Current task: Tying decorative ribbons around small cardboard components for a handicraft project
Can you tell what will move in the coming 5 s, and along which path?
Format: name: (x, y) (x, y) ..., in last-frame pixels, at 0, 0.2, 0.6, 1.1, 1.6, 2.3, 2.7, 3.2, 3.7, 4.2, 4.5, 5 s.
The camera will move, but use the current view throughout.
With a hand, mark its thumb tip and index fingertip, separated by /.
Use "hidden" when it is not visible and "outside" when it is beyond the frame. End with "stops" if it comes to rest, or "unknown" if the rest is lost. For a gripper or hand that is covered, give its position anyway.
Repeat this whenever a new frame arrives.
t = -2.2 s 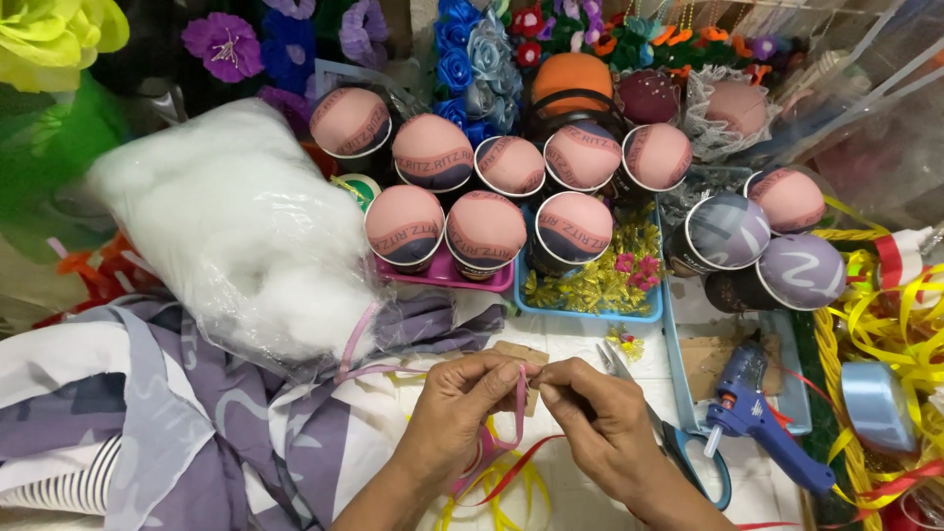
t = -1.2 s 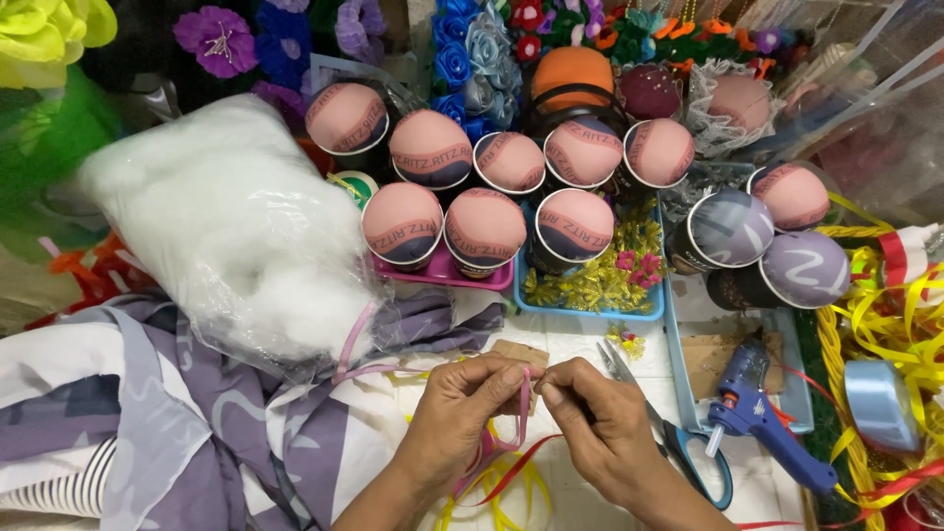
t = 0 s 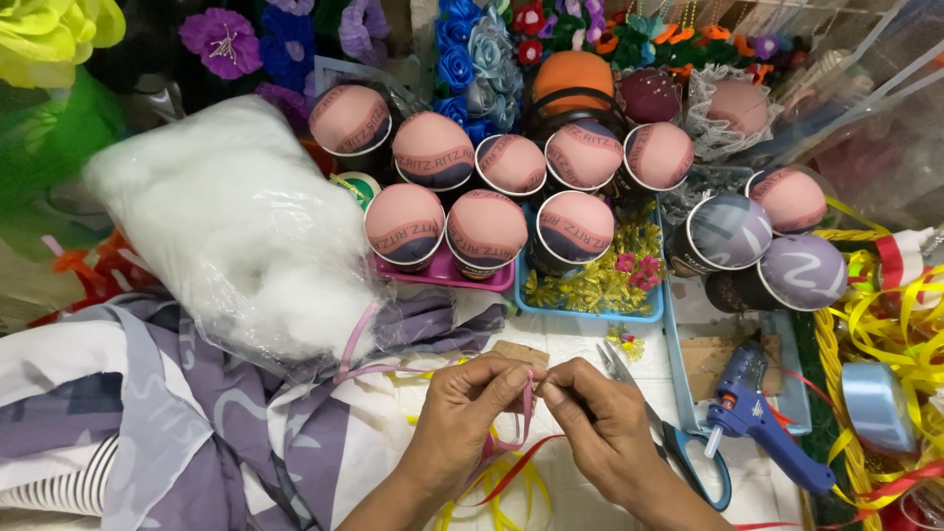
left hand: (526, 374)/(542, 377) (527, 375)/(542, 376) (523, 375)/(535, 393) (532, 377)/(535, 387) (524, 375)/(519, 384) (528, 376)/(516, 388) (532, 380)/(532, 386) (522, 374)/(520, 380) (522, 378)/(522, 381) stops

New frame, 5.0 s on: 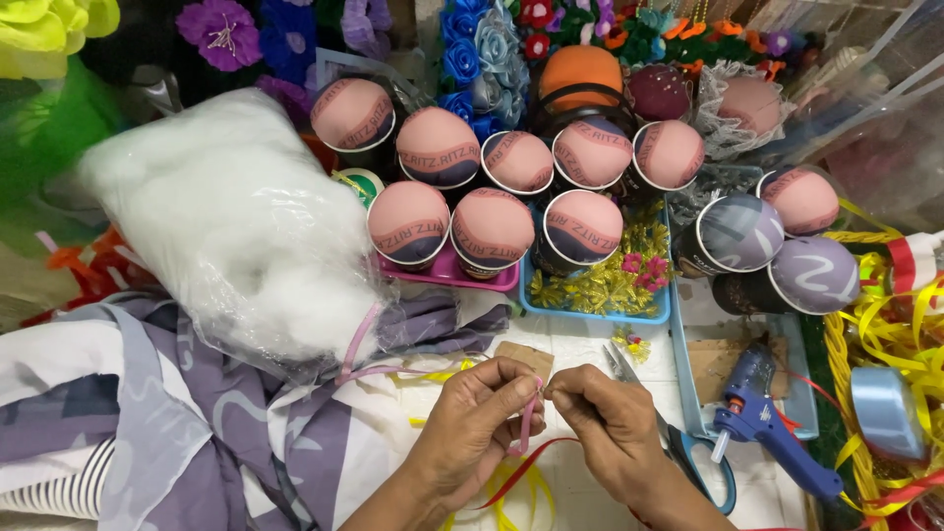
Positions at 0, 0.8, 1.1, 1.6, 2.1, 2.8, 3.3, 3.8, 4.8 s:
thin pink ribbon: (528, 407) (528, 406) (529, 408) (530, 408) (529, 414) (528, 429) (504, 405) (512, 408) (515, 429)
sewing needle with white thread: (543, 388) (543, 384) (543, 386) hidden hidden (571, 389) (766, 452) (833, 416) (539, 376)
left hand: (534, 383)/(533, 386) (534, 382)/(534, 383) (535, 384)/(535, 385) (537, 381)/(537, 389) (537, 380)/(535, 390) (542, 380)/(536, 389) (503, 349)/(503, 354) (517, 358)/(520, 367) (518, 371)/(518, 382)
right hand: (557, 394)/(554, 401) (557, 393)/(550, 400) (556, 393)/(555, 402) (553, 392)/(549, 398) (551, 387)/(552, 405) (613, 404)/(607, 402) (880, 442)/(865, 436) (912, 384)/(897, 411) (559, 384)/(553, 392)

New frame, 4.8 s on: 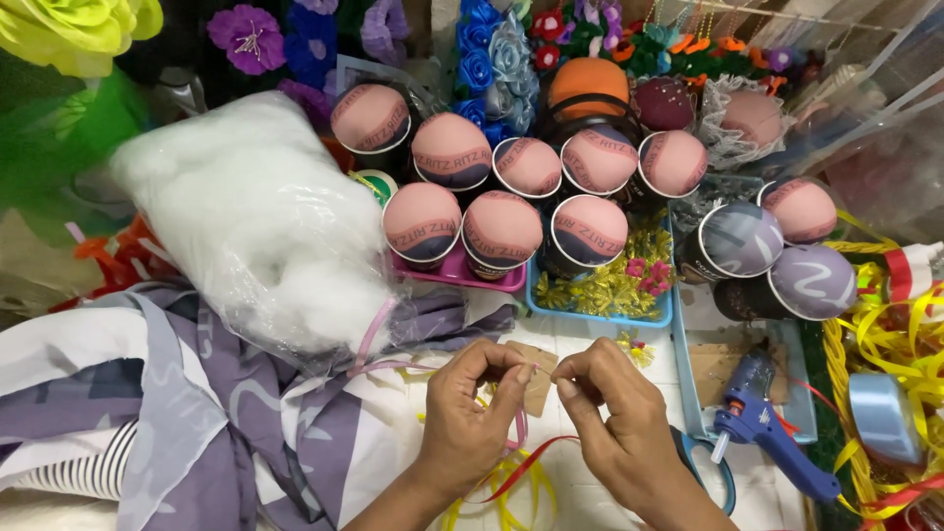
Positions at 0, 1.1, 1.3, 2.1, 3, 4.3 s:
thin pink ribbon: (521, 422) (524, 428) (525, 425) (538, 383) stops
right hand: (564, 380)/(558, 388) (560, 384)/(558, 394) (558, 383)/(557, 394) (554, 380)/(552, 392) (554, 378)/(559, 403) (545, 389)/(553, 409)

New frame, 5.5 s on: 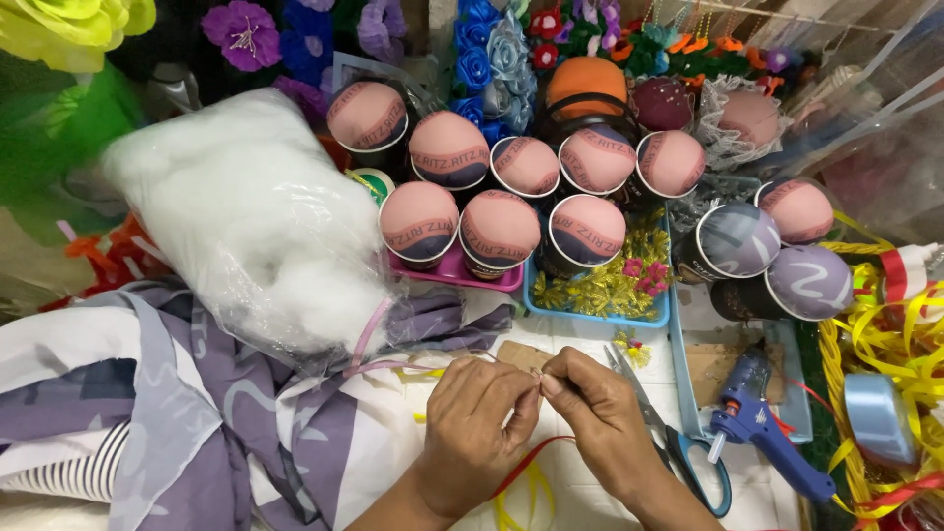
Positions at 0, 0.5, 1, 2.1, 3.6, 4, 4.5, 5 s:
thin pink ribbon: (537, 379) (539, 404) (547, 410) (535, 408) (531, 416) (537, 416) (527, 409) (538, 418)
sewing needle with white thread: (537, 373) (542, 365) (544, 374) (550, 388) (708, 326) (845, 345) (809, 386) hidden
left hand: (532, 377)/(530, 387) (528, 374)/(527, 380) (549, 387)/(552, 391) (534, 397)/(532, 400) (529, 403)/(520, 404) (531, 398)/(524, 397) (523, 392)/(520, 391) (533, 394)/(526, 402)
right hand: (543, 377)/(547, 399) (567, 359)/(553, 353) (557, 368)/(564, 383) (575, 376)/(541, 357) (756, 318)/(741, 325) (884, 343)/(868, 333) (914, 338)/(912, 352) (686, 346)/(666, 313)

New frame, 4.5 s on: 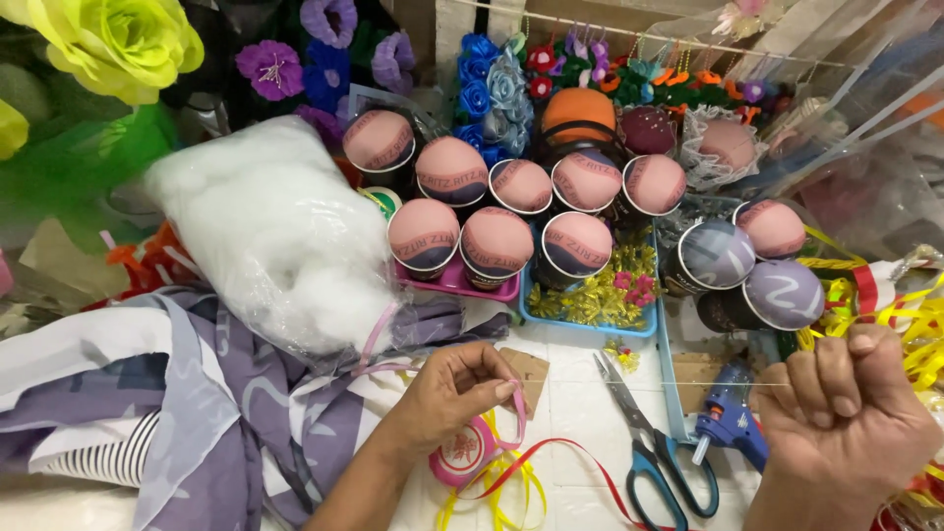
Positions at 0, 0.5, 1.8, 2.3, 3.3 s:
sewing needle with white thread: (774, 385) hidden (550, 384) (533, 378) (541, 380)
left hand: (516, 391)/(513, 390) (524, 393)/(518, 400) (539, 392)/(539, 404) (524, 383)/(529, 396) (528, 378)/(535, 399)
right hand: (862, 340)/(860, 352) (666, 351)/(648, 321) (552, 390)/(551, 392) (549, 382)/(539, 382) (551, 382)/(551, 385)

